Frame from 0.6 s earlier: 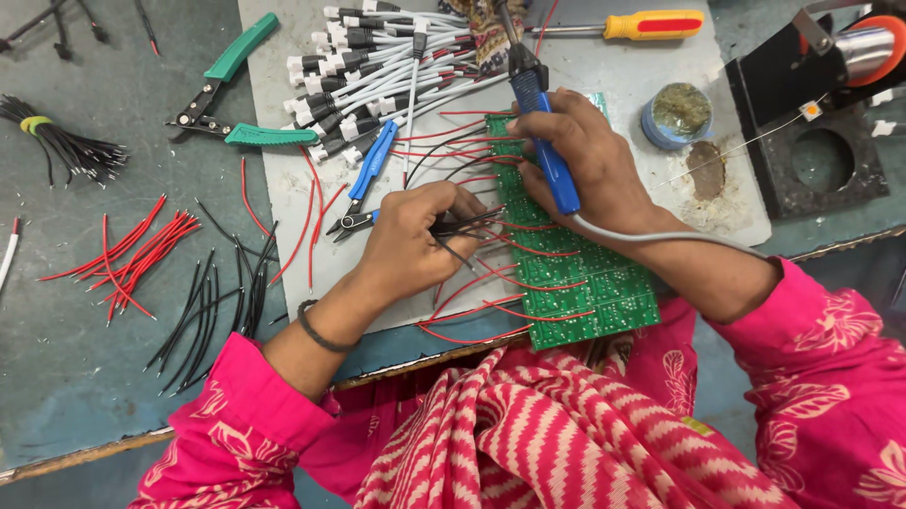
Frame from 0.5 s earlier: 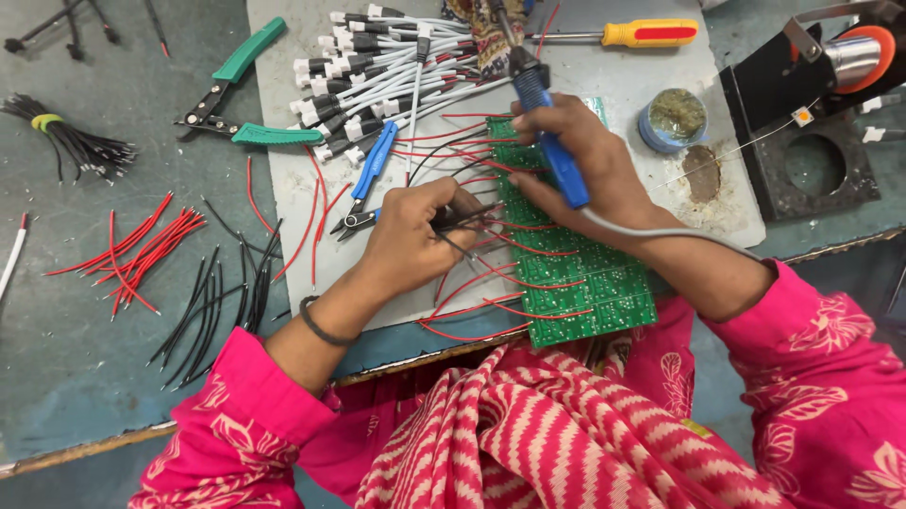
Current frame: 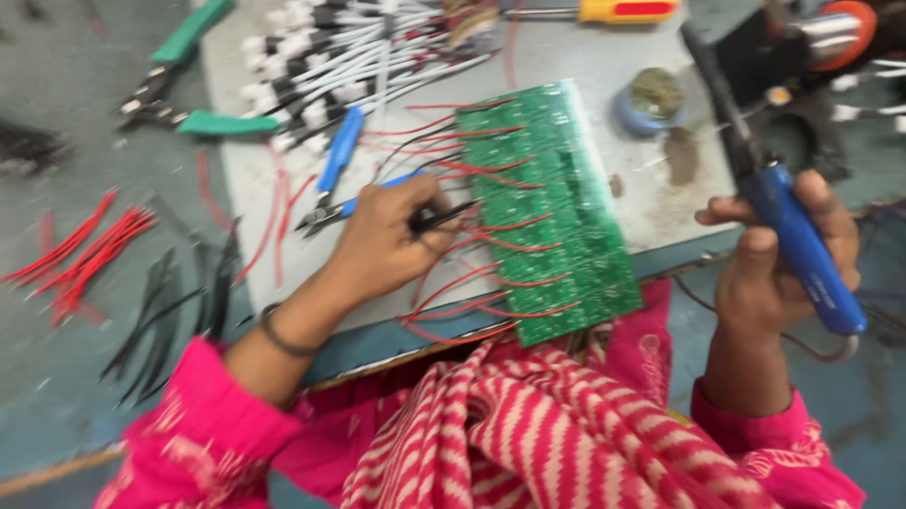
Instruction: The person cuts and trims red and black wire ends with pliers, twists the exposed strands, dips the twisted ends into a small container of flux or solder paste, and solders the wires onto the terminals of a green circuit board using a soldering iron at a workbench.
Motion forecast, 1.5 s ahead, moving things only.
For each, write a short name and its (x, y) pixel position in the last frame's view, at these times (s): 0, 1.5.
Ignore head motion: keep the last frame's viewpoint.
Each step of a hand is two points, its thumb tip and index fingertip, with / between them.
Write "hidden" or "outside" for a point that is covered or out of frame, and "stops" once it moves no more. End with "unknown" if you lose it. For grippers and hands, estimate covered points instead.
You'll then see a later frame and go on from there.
blue soldering iron: (769, 191) (823, 236)
left hand: (447, 228)/(437, 218) (460, 249)/(455, 229)
right hand: (764, 231)/(806, 187) (887, 242)/(862, 228)

